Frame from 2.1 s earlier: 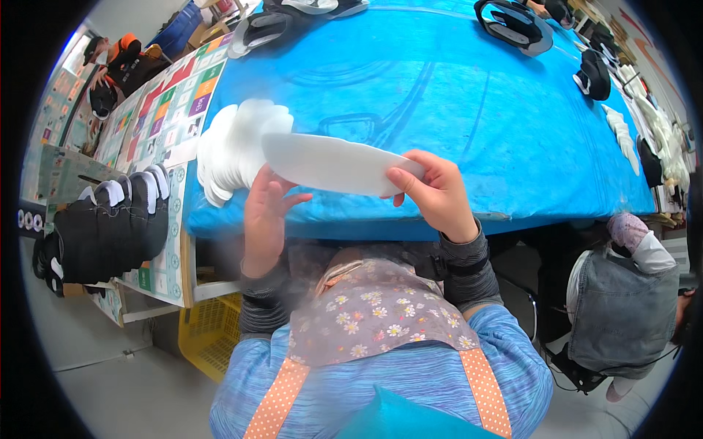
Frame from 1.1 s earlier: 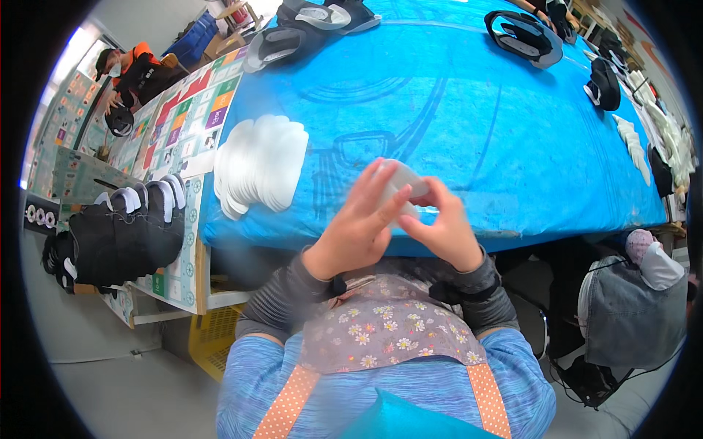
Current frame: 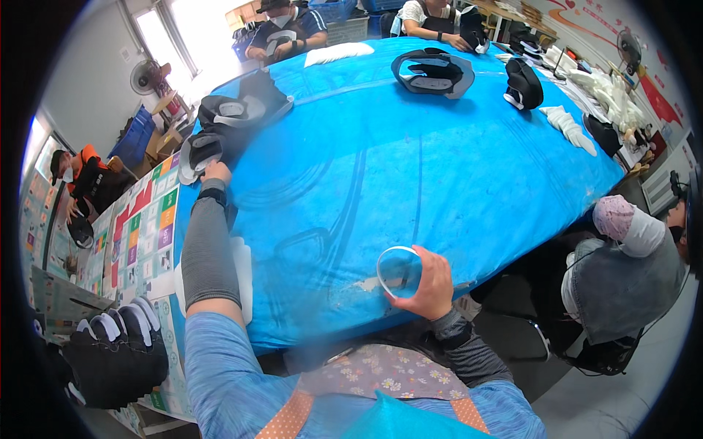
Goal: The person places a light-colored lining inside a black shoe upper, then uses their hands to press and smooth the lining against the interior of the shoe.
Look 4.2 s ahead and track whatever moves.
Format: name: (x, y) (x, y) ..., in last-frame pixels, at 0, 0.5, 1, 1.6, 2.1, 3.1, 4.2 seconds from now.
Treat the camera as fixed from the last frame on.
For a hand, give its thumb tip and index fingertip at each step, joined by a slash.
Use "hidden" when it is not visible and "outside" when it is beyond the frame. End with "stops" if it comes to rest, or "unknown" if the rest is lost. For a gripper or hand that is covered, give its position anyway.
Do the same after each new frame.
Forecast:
white lining insert: (399, 272) (403, 265) (400, 268) (442, 251) (422, 265) (323, 294) (291, 306)
black shoe upper: (205, 151) (303, 172) (296, 196) (342, 208) (353, 249) (363, 296) (360, 295)
left hand: (225, 171)/(223, 167) (303, 152)/(303, 140) (269, 185)/(269, 162) (302, 221)/(298, 228) (319, 312)/(322, 313) (306, 317)/(269, 257) (290, 336)/(251, 276)
right hand: (391, 292)/(417, 247) (393, 283)/(422, 241) (391, 284)/(422, 243) (439, 277)/(469, 234) (428, 300)/(453, 233) (339, 328)/(349, 264) (320, 323)/(310, 281)

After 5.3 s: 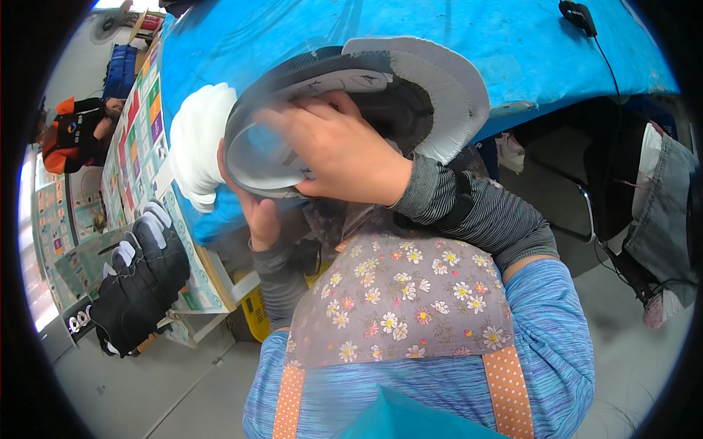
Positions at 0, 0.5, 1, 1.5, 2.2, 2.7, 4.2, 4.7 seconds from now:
white lining insert: (261, 159) (269, 173) (271, 179) (277, 185) (273, 185) (276, 181) (260, 123) hidden
black shoe upper: (360, 108) (350, 110) (350, 105) (349, 108) (345, 100) (348, 97) (358, 88) (328, 140)
left hand: (272, 194)/(222, 146) (243, 159)/(220, 130) (240, 153)/(229, 132) (249, 167)/(235, 129) (240, 164)/(228, 130) (240, 148)/(230, 134) (213, 145)/(220, 99) (222, 132)/(227, 92)
right hand: (299, 176)/(261, 116) (296, 186)/(253, 131) (297, 185)/(249, 136) (308, 181)/(273, 159) (306, 185)/(248, 146) (301, 186)/(249, 143) (294, 173)/(287, 166) (276, 80)/(262, 77)

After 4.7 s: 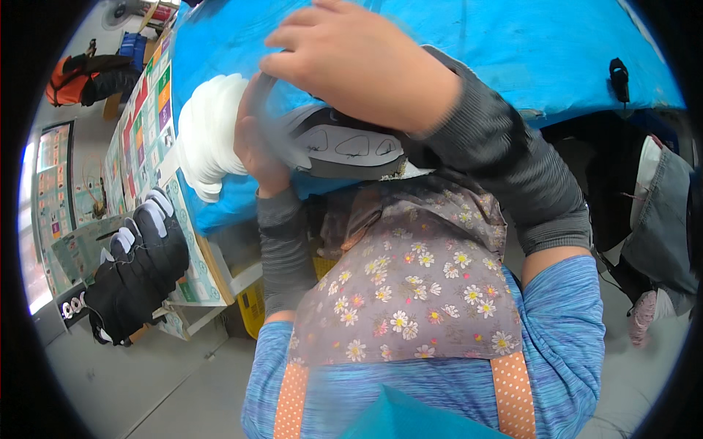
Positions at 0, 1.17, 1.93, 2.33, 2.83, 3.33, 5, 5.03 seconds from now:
black shoe upper: (346, 134) (371, 149) (375, 143) (369, 141) (368, 134) (377, 132) (358, 142) (358, 143)
left hand: (238, 120)/(244, 82) (290, 68)/(288, 63) (302, 59)/(296, 57) (302, 73)/(292, 75) (298, 90)/(289, 88) (292, 109)/(291, 102) (279, 96)/(276, 86) (281, 94)/(277, 82)
right hand: (299, 72)/(286, 67) (325, 53)/(319, 51) (342, 42)/(333, 34) (350, 42)/(344, 34) (368, 50)/(363, 43) (387, 57)/(389, 52) (361, 66)/(365, 61) (359, 66)/(363, 61)

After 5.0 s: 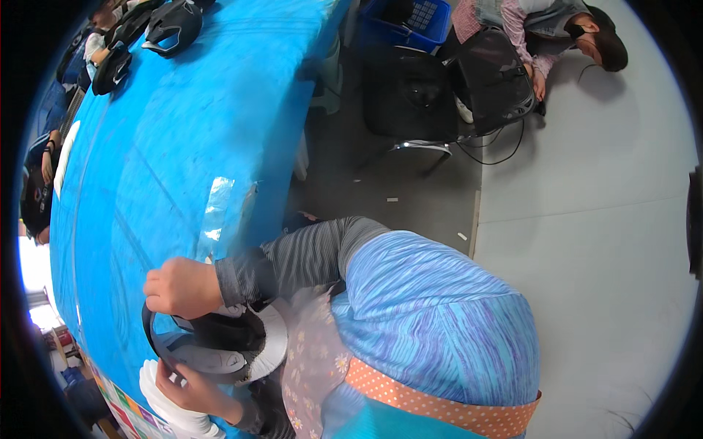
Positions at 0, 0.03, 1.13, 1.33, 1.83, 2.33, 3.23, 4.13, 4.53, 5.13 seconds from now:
black shoe upper: (220, 338) (220, 339) (221, 341) (221, 337) (219, 342) (213, 330) (210, 334) (181, 364) (187, 353) (185, 352)
left hand: (168, 362)/(161, 359) (166, 361)/(159, 357) (160, 354)/(153, 350) (163, 354)/(156, 351) (176, 365)/(166, 361) (190, 343)/(179, 355) (177, 352)/(175, 350) (168, 384)/(157, 377) (174, 376)/(160, 370) (164, 375)/(149, 372)
right hand: (169, 309)/(166, 305) (168, 310)/(166, 307) (164, 345)/(166, 340) (162, 338)/(164, 332) (175, 323)/(163, 320) (194, 311)/(165, 297) (178, 297)/(172, 291) (158, 305)/(145, 312) (190, 310)/(170, 316) (172, 314)/(143, 296)

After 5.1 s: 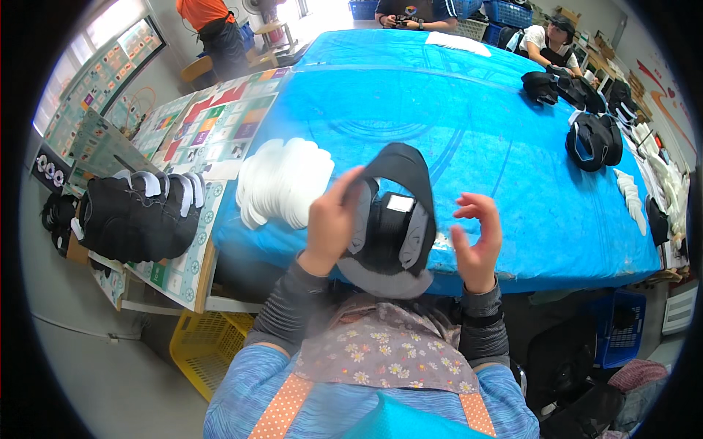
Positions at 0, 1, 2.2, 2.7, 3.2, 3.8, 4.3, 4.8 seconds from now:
black shoe upper: (389, 222) (393, 246) (394, 245) (392, 245) (386, 241) (391, 228) (394, 238) (393, 240)
left hand: (357, 189)/(356, 170) (386, 204)/(391, 186) (377, 208)/(382, 188) (365, 218)/(361, 197) (370, 210)/(362, 205) (382, 206)/(375, 205) (375, 208)/(369, 188) (372, 206)/(374, 183)
right hand: (444, 222)/(460, 195) (414, 199)/(412, 181) (423, 209)/(418, 189) (428, 221)/(435, 215) (410, 223)/(415, 229) (405, 215)/(413, 226) (419, 210)/(430, 212) (420, 199)/(424, 183)

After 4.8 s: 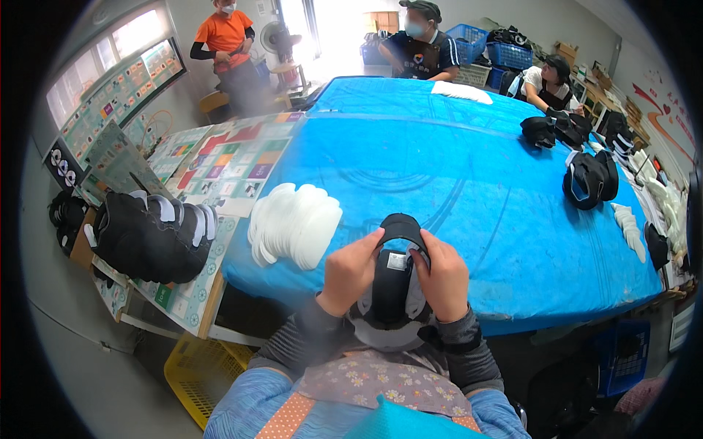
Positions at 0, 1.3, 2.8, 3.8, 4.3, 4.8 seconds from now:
black shoe upper: (395, 283) (389, 289) (378, 289) (98, 214) (109, 206) (116, 182)
left hand: (377, 252)/(380, 231) (387, 256)/(395, 240) (355, 265)/(353, 239) (128, 234)/(108, 237) (130, 243)/(110, 232) (80, 224)/(86, 218)
right hand: (421, 247)/(425, 232) (413, 254)/(405, 239) (423, 247)/(416, 232) (99, 211)/(93, 201) (102, 235)/(100, 224) (104, 228)/(106, 213)

